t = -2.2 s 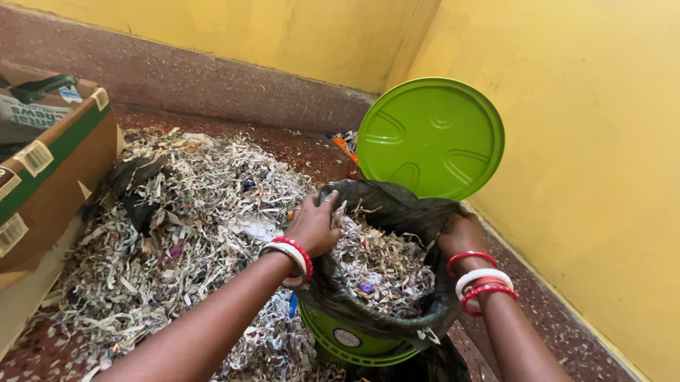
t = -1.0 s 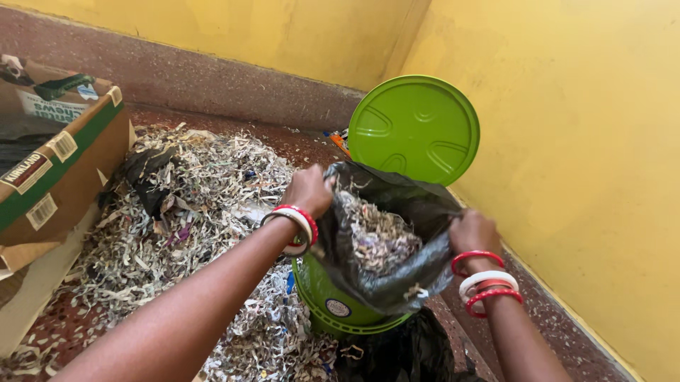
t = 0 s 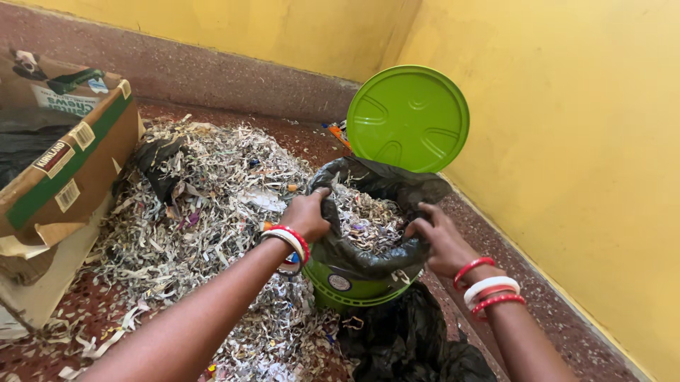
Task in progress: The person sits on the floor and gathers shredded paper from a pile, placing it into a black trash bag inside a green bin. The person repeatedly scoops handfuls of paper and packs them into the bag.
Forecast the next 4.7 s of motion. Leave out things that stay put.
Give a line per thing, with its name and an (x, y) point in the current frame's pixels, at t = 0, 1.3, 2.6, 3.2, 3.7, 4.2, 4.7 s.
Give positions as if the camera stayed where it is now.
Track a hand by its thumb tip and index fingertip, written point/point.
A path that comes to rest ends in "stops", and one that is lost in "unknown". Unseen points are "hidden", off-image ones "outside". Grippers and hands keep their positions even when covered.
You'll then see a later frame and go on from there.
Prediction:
black trash bag: (374, 218) (378, 214) (386, 217) (368, 237) (373, 231) (365, 239) (368, 238)
left hand: (327, 225)/(325, 190) (322, 201)/(317, 200) (339, 165)/(342, 158) (322, 210)/(319, 204) (328, 204)/(320, 191) (331, 228)/(308, 203) (333, 196)/(324, 194)
right hand: (425, 259)/(409, 235) (437, 225)/(434, 232) (456, 193)/(451, 186) (414, 245)/(411, 228) (428, 234)/(426, 214) (428, 239)/(436, 220) (403, 217)/(396, 212)

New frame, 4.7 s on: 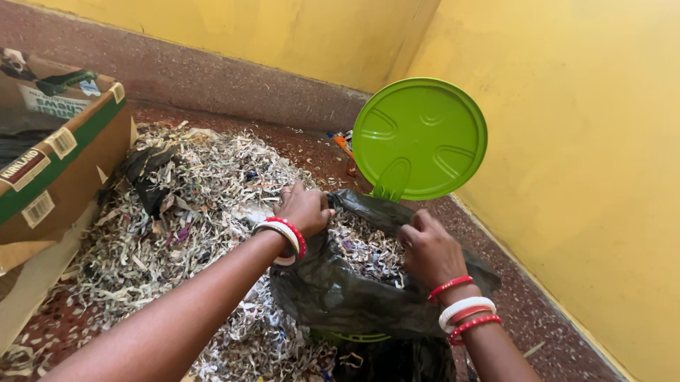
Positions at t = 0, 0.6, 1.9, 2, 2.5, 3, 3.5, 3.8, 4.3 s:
handful of white shredded paper: hidden hidden hidden hidden (246, 309) (243, 329) (237, 343) (236, 339) (242, 343)
left hand: (335, 216)/(325, 212) (339, 203)/(312, 199) (243, 249)/(228, 229) (240, 253)/(223, 234) (237, 288)/(236, 254) (216, 337)/(230, 312) (206, 351)/(212, 335) (196, 336)/(207, 332) (207, 347)/(220, 335)
right hand: (410, 242)/(403, 236) (396, 228)/(401, 211) (274, 231)/(279, 208) (269, 238)/(271, 215) (264, 279)/(264, 253) (258, 330)/(260, 304) (262, 351)/(257, 330) (268, 354)/(262, 326) (281, 355)/(260, 331)

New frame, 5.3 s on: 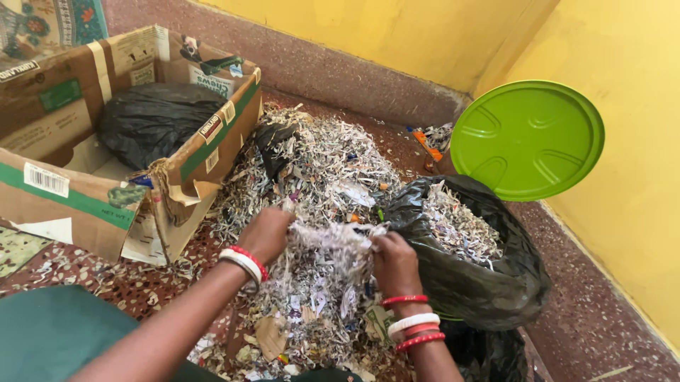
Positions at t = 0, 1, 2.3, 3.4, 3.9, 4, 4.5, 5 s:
handful of white shredded paper: (327, 260) (403, 183) (448, 233) (456, 230) stops
clump of mixed shredded paper: hidden hidden hidden (336, 164) (334, 165) (335, 165) (334, 176) (327, 200)
crumpled black plastic scrap: (272, 146) (272, 146) (272, 146) (272, 146) (272, 146) (272, 146) (269, 176) (265, 207)
left hand: (280, 230)/(290, 227) (353, 148)/(365, 144) (437, 252)/(427, 240) (339, 196)/(348, 164) (315, 184)/(325, 154) (314, 187)/(324, 155) (307, 217)/(318, 176) (283, 224)/(306, 204)
right hand: (376, 248)/(371, 239) (443, 172)/(442, 157) (454, 244)/(448, 236) (388, 199)/(394, 182) (351, 186)/(360, 175) (347, 188)/(358, 177) (339, 205)/(371, 182) (340, 246)/(360, 227)

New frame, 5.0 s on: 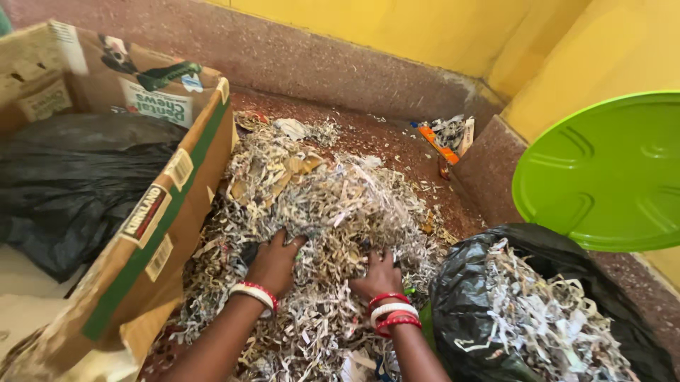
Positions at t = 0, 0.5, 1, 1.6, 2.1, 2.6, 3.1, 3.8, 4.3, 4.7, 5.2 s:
clump of mixed shredded paper: (331, 233) (324, 252) (329, 268) (340, 260) (339, 239) (332, 251) (332, 256) (337, 309) (338, 323) (337, 350) (362, 347)
crumpled black plastic scrap: (251, 253) (231, 295) (228, 320) (243, 280) (246, 257) (238, 298) stops
left hand: (278, 271)/(305, 239) (269, 309)/(294, 272) (280, 326)/(295, 289) (309, 303)/(322, 250) (302, 281)/(312, 221) (289, 328)/(298, 274) (286, 327)/(290, 283) outside/(318, 315) (283, 362)/(297, 339) (286, 369)/(294, 358) (324, 324)/(332, 309)
right hand: (352, 286)/(373, 254) (356, 315)/(362, 280) (358, 349)/(362, 303) (351, 290)/(363, 246) (333, 290)/(340, 279) (369, 252)/(370, 240) (375, 251)/(381, 245) (370, 332)/(353, 312) (385, 350)/(374, 332) (382, 374)/(366, 354) (391, 364)/(382, 329)

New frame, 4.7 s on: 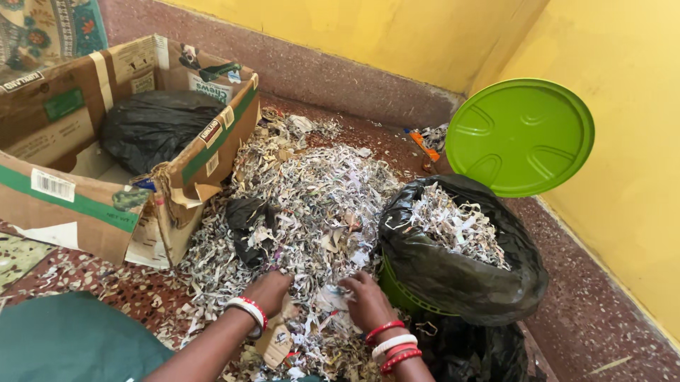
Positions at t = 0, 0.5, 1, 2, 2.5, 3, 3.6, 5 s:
clump of mixed shredded paper: (317, 274) (334, 269) (321, 272) (338, 281) (319, 279) (316, 278) (319, 273) (372, 210)
left hand: (279, 291)/(287, 287) (309, 255)/(317, 248) (293, 283)/(304, 269) (317, 286)/(327, 274) (298, 287)/(313, 256) (288, 285)/(301, 272) (289, 274)/(294, 269) (348, 195)/(357, 186)
right hand: (350, 299)/(339, 283) (357, 291)/(353, 263) (340, 304)/(329, 288) (364, 288)/(356, 270) (337, 302)/(326, 264) (349, 300)/(330, 285) (351, 276)/(337, 268) (413, 207)/(396, 189)

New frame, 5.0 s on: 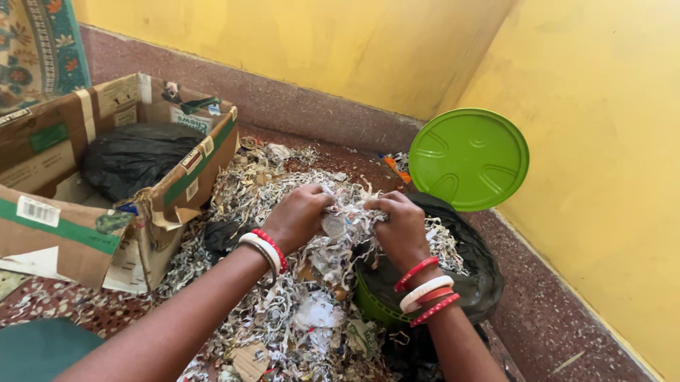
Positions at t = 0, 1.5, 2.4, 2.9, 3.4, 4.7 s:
clump of mixed shredded paper: (345, 225) (404, 239) (410, 238) (412, 231) (423, 239) (430, 239)
left hand: (323, 212)/(332, 203) (404, 247)/(398, 239) (404, 248)/(399, 228) (360, 270)/(355, 236) (322, 292)/(324, 257) outside/(312, 331)
right hand: (383, 221)/(367, 206) (430, 251)/(418, 234) (405, 253)/(413, 262) (411, 239)/(416, 234) (387, 243)/(389, 238) (351, 331)/(352, 322)

